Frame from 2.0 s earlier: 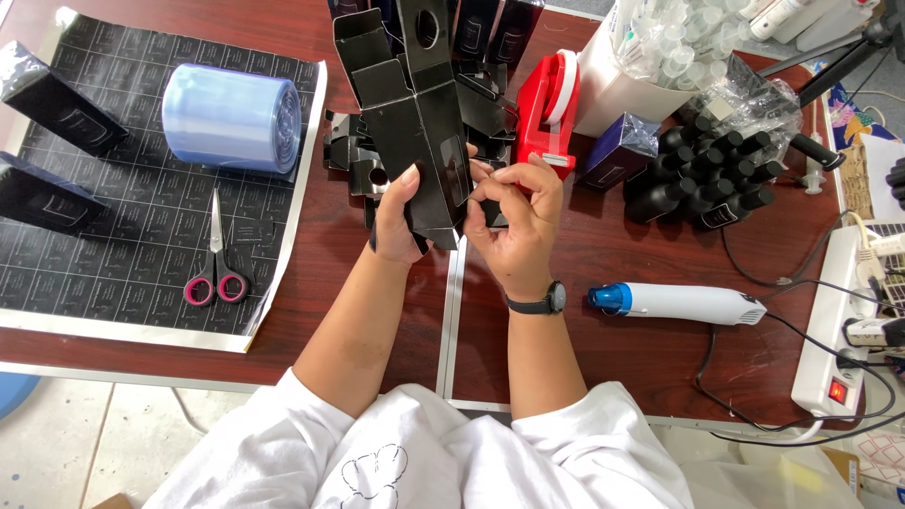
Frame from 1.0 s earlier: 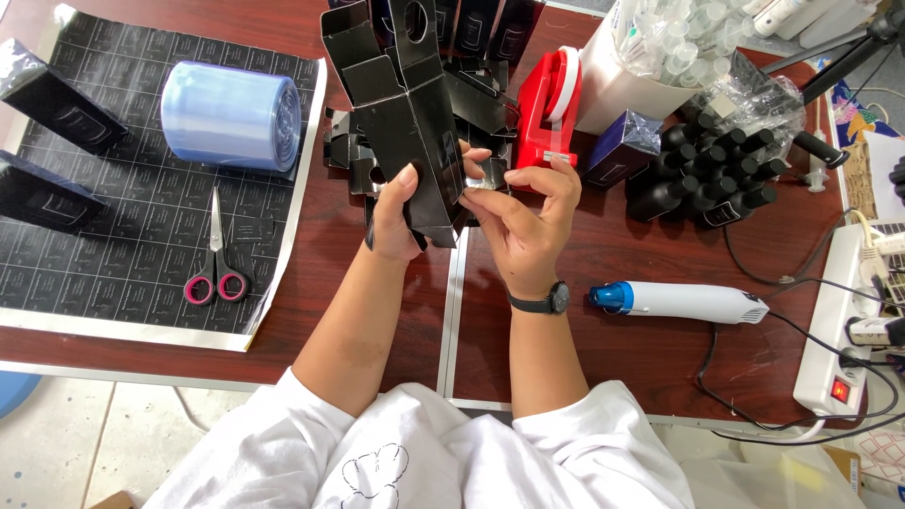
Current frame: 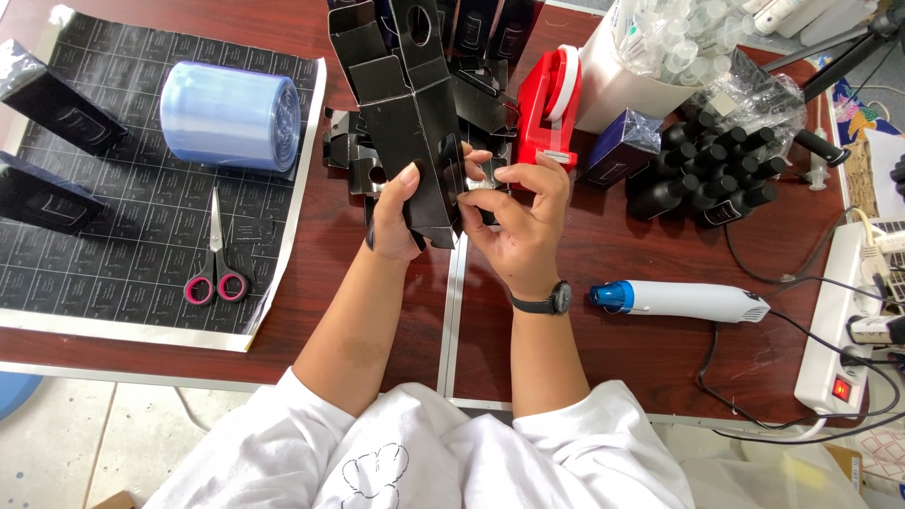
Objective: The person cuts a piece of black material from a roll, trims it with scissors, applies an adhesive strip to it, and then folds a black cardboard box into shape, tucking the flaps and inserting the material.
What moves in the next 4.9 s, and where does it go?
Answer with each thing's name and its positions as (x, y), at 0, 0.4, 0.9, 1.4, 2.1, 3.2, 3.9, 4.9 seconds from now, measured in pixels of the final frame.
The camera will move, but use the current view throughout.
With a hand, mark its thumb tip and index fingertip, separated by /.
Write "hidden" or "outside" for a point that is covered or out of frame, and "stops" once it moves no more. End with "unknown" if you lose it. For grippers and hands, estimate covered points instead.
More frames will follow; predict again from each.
black cardboard box: (416, 141) (420, 142) (426, 143) (425, 140) (436, 148) (444, 152) (453, 153) (458, 156)
left hand: (413, 171)/(468, 146) (417, 171)/(473, 147) (421, 175)/(485, 157) (406, 171)/(482, 159) (439, 177)/(462, 171) (452, 178)/(465, 156) (459, 180)/(468, 162) (471, 182)/(478, 157)
right hand: (462, 193)/(467, 198) (474, 191)/(481, 198) (517, 180)/(521, 182) (528, 176)/(545, 180) (474, 180)/(474, 170) (481, 177)/(485, 180) (529, 220)/(507, 242) (510, 226)/(500, 247)

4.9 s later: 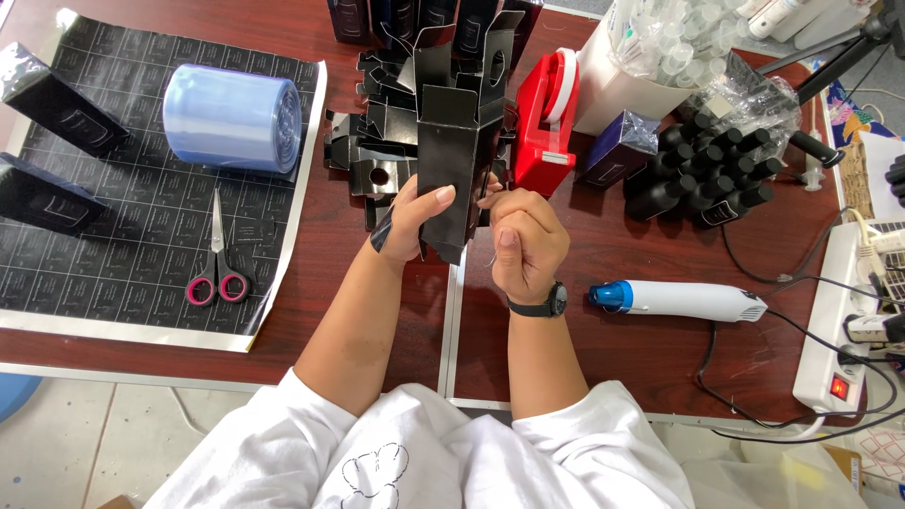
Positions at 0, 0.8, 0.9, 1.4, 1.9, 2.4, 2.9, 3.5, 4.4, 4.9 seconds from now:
black cardboard box: (455, 158) (457, 159) (455, 159) (456, 159) (459, 159) (428, 146) (425, 139) (427, 137) (447, 145) (444, 146)
left hand: (468, 184)/(475, 159) (462, 197)/(472, 174) (462, 193)/(470, 171) (461, 197)/(469, 176) (469, 189)/(476, 167) (424, 179)/(482, 164) (419, 175)/(483, 161) (406, 160)/(488, 153) (447, 172)/(474, 181) (449, 167)/(471, 181)
right hand: (507, 226)/(497, 247) (506, 229)/(493, 246) (504, 227)/(494, 246) (506, 229)/(496, 248) (505, 228)/(495, 251) (550, 177)/(544, 194) (565, 221)/(560, 231) (559, 205)/(548, 226) (490, 177)/(500, 194) (487, 190)/(502, 205)

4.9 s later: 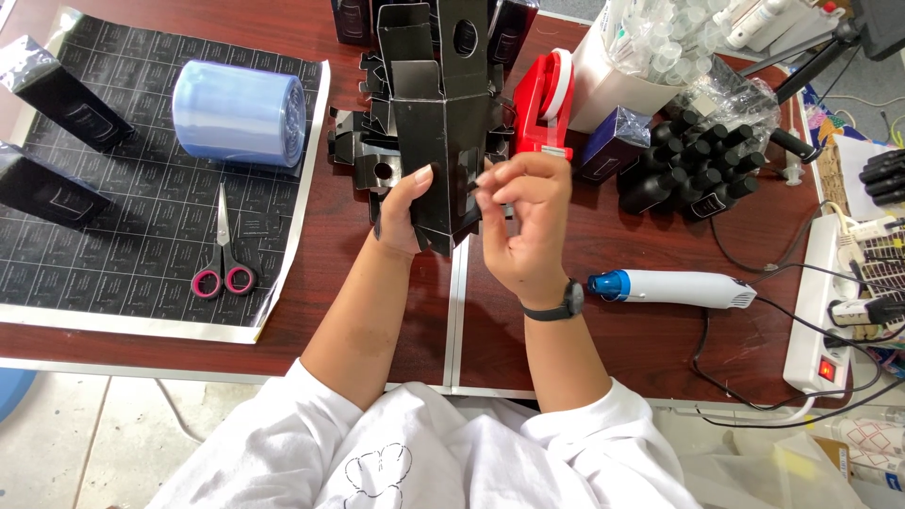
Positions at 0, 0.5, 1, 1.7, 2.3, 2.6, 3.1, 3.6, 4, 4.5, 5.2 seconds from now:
black cardboard box: (441, 144) (436, 141) (446, 137) (489, 153) (506, 163) (505, 167) (509, 167) (515, 172) (514, 164) (514, 169) (485, 230)
left hand: (446, 164)/(467, 178) (422, 170)/(480, 179) (453, 169)/(492, 153) (468, 178)/(465, 134) (497, 206)/(485, 155) (496, 204)/(486, 148) (491, 200)/(487, 124) (491, 206)/(500, 158) (496, 197)/(509, 152) (500, 201)/(510, 144) (491, 206)/(521, 182)
right hand: (483, 186)/(498, 200) (682, 246)/(738, 267) (643, 184)/(640, 183) (481, 198)/(498, 155) (506, 195)/(519, 172) (500, 194)/(516, 187) (516, 186)/(549, 184) (511, 187)/(529, 188) (539, 185)/(551, 177) (543, 187)/(568, 159) (548, 184)/(570, 158)

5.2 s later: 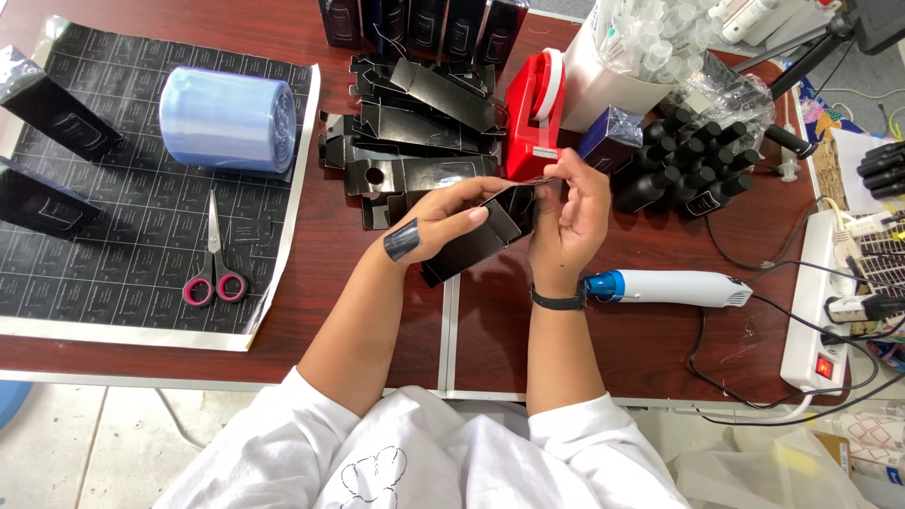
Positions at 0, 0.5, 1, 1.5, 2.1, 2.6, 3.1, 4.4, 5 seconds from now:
black cardboard box: (481, 230) (469, 231) (462, 227) (459, 230) (460, 203) (460, 202) (458, 196) (434, 175) (452, 151)
left hand: (486, 206)/(516, 181) (489, 215)/(504, 180) (484, 219)/(492, 177) (475, 229)/(485, 187) (460, 210)/(464, 137) (477, 206)/(470, 152) (471, 191)/(467, 138) (408, 148)/(403, 116) (433, 144)/(443, 128)
right hand: (543, 183)/(565, 156) (501, 189)/(509, 187) (487, 204)/(488, 201) (494, 186)/(497, 179) (610, 220)/(567, 178) (505, 200)/(491, 186) (482, 218)/(485, 199) (443, 219)/(474, 162) (462, 200)/(492, 162)

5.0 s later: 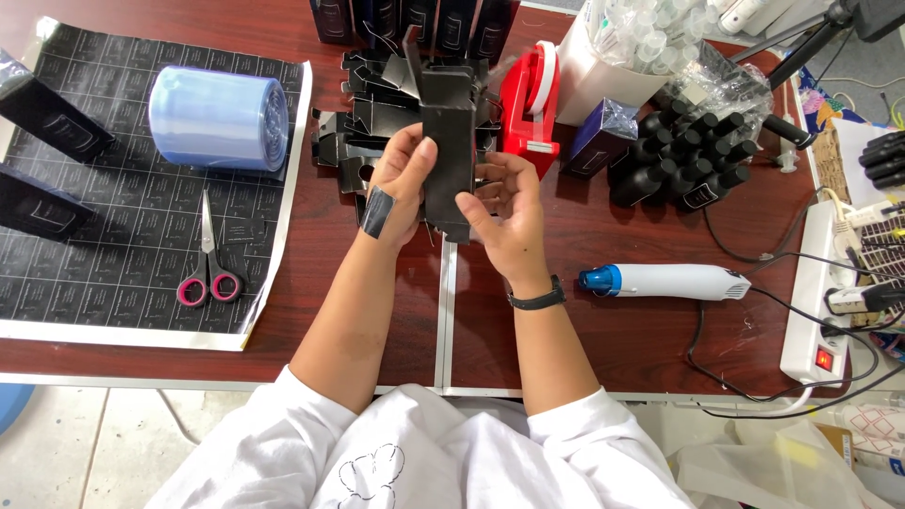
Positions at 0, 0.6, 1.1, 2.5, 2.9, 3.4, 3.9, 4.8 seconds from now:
black cardboard box: (448, 148) (459, 138) (522, 182) (486, 208) (488, 206) (473, 206) (462, 214) (466, 203)
left hand: (429, 142)/(439, 125) (446, 170)/(444, 142) (458, 284)/(478, 279) (477, 224)/(468, 129) (472, 221)/(491, 168) (465, 199)/(483, 168) (461, 182)/(483, 158) (488, 233)/(480, 197)
right hand: (459, 197)/(489, 159) (489, 195)/(546, 155) (542, 214)/(603, 180) (492, 228)/(526, 205) (507, 213)/(523, 169) (512, 202)/(511, 155) (496, 208)/(500, 198) (495, 200)/(506, 205)

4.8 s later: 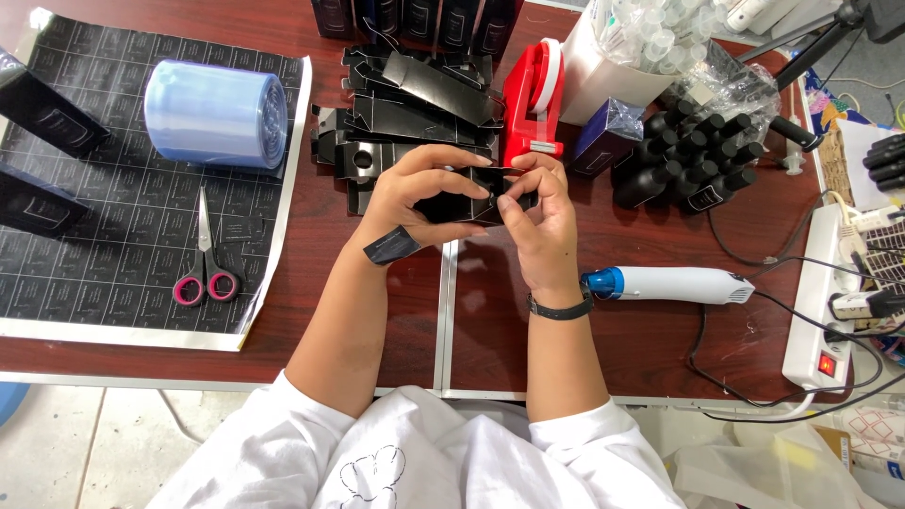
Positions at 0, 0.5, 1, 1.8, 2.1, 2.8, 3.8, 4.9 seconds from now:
black cardboard box: (470, 201) (470, 205) (468, 198) (456, 200) (456, 201) (460, 194) (454, 203) (451, 207)
left hand: (492, 231)/(485, 195) (496, 232)/(490, 205) (485, 228)/(478, 177) (479, 216)/(469, 166) (480, 220)/(470, 165) (489, 221)/(475, 168) (486, 218)/(471, 141) (481, 222)/(471, 145)
right hand: (499, 197)/(510, 203) (498, 205)/(510, 209) (509, 181)/(531, 161) (503, 188)/(487, 189) (504, 190)/(487, 190) (513, 184)/(533, 161) (506, 209)/(495, 181) (502, 215)/(482, 189)

